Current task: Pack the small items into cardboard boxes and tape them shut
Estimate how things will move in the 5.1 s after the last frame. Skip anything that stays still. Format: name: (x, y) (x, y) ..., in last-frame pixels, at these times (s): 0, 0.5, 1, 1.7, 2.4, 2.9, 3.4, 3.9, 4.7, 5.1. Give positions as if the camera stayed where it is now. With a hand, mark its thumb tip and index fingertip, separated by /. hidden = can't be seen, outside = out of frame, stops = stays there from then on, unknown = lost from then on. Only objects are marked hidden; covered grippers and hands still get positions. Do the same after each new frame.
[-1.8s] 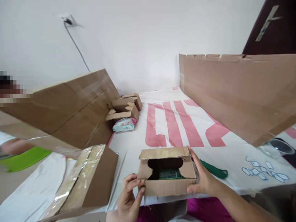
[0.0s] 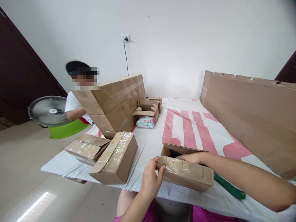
small open cardboard box: (186, 168) (178, 159) (160, 147) (161, 144) (161, 144) (161, 144) (159, 134) (159, 131) (158, 128) (157, 131)
green and white drink carton: (186, 159) (193, 151) (194, 177) (198, 152) (193, 143) (183, 171) stops
left hand: (163, 165)/(161, 158) (154, 166)/(157, 163) (142, 165)/(135, 157) (187, 156)/(189, 143) (189, 150)/(187, 140) (180, 181)/(175, 167) (158, 151)/(153, 143) (158, 146)/(156, 137) (163, 144)/(163, 136) (158, 142)/(158, 136)
right hand: (179, 167)/(174, 166) (203, 150)/(195, 145) (201, 181)/(197, 174) (204, 158)/(200, 146) (199, 147)/(195, 138) (192, 175)/(183, 160) (191, 176)/(183, 160) (191, 176)/(183, 159) (175, 135)/(178, 125) (166, 124)/(166, 125)

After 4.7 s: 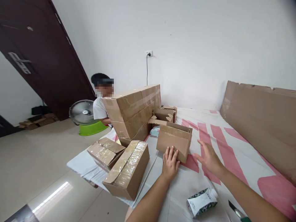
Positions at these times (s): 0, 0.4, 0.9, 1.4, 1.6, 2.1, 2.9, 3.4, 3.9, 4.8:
small open cardboard box: (174, 142) (174, 146) (179, 152) (180, 154) stops
left hand: (177, 160)/(178, 151) (172, 157)/(173, 150) (170, 141)/(172, 139) (174, 145)/(176, 146) (179, 150)/(179, 147) (177, 147)/(179, 148) (179, 149)/(181, 151) (180, 151)/(181, 153) (177, 148)/(178, 149) (178, 152)/(179, 153)
right hand: (193, 153)/(196, 142) (183, 138)/(182, 139) (186, 146)/(185, 147) (186, 147)/(185, 148) (186, 147)/(184, 148) (186, 149)/(184, 149) (186, 149)/(183, 149) (186, 150)/(183, 149) stops

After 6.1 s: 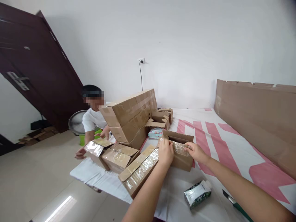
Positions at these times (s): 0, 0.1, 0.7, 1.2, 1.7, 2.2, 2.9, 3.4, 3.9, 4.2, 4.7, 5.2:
small open cardboard box: (178, 151) (178, 151) (180, 153) (185, 154) (192, 154) (195, 151) (200, 150) (200, 150) (200, 150) (200, 150) (200, 150) (193, 138)
green and white drink carton: (197, 194) (197, 194) (197, 194) (197, 194) (197, 194) (197, 194) (197, 193) (195, 193) (194, 197) (203, 199) (193, 152) (193, 143)
left hand: (171, 144)/(172, 145) (174, 146)/(174, 146) (177, 148)/(176, 147) (179, 141)/(176, 136) (179, 138)/(175, 135) (182, 163)/(185, 166) (192, 209)/(198, 212) (188, 204)/(186, 187) (185, 208)/(186, 188) (191, 210)/(192, 187) (187, 156)/(182, 143) (189, 144)/(184, 135)
right hand: (184, 148)/(183, 148) (184, 148)/(183, 148) (185, 150)/(183, 150) (188, 146)/(187, 146) (196, 143)/(194, 143) (205, 149)/(203, 142) outside outside unknown

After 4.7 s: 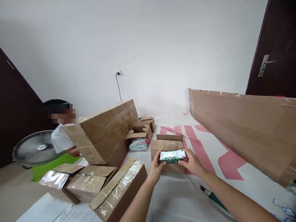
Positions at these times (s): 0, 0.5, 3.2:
small open cardboard box: (167, 147) (168, 143) (138, 135)
green and white drink carton: (173, 157) (174, 148) (140, 148)
left hand: (166, 162)/(162, 150) (169, 150)/(164, 142) (137, 138)/(139, 131)
right hand: (179, 161)/(179, 151) (177, 150)/(178, 144) (141, 151)/(144, 145)

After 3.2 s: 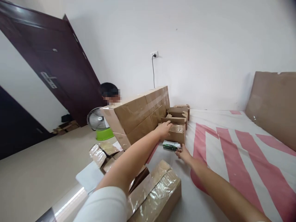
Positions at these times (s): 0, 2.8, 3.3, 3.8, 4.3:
taped cardboard box: (155, 196) (155, 196) (192, 214) outside outside
taped cardboard box: (104, 155) (112, 201) (123, 216) (125, 210) (125, 210)
left hand: (171, 134)/(173, 126) (93, 219)/(101, 198) outside/(100, 209) unknown

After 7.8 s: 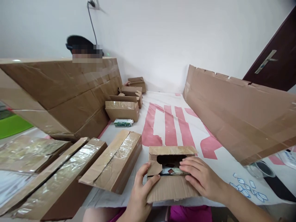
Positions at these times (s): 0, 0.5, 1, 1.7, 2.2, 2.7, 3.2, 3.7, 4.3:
taped cardboard box: (173, 173) (174, 167) (174, 166) (174, 155) (170, 155) (171, 157) stops
white printed snack pouch: (172, 171) (172, 171) (170, 167) (215, 125) (203, 150) (206, 154) (209, 160) stops
left hand: (147, 191)/(159, 178) (145, 193)/(159, 178) (142, 197)/(158, 176) (146, 170)/(151, 166) (150, 161)/(150, 161) (152, 159)/(149, 169) (152, 162)/(149, 172) (152, 162)/(150, 171) (154, 163)/(150, 172)
right hand: (189, 175)/(180, 167) (177, 160)/(172, 149) (178, 163)/(178, 164) (227, 130)/(223, 128) (199, 157)/(197, 157) (192, 162)/(186, 158) (173, 157)/(169, 161) (179, 164)/(173, 166) (174, 160)/(167, 153)

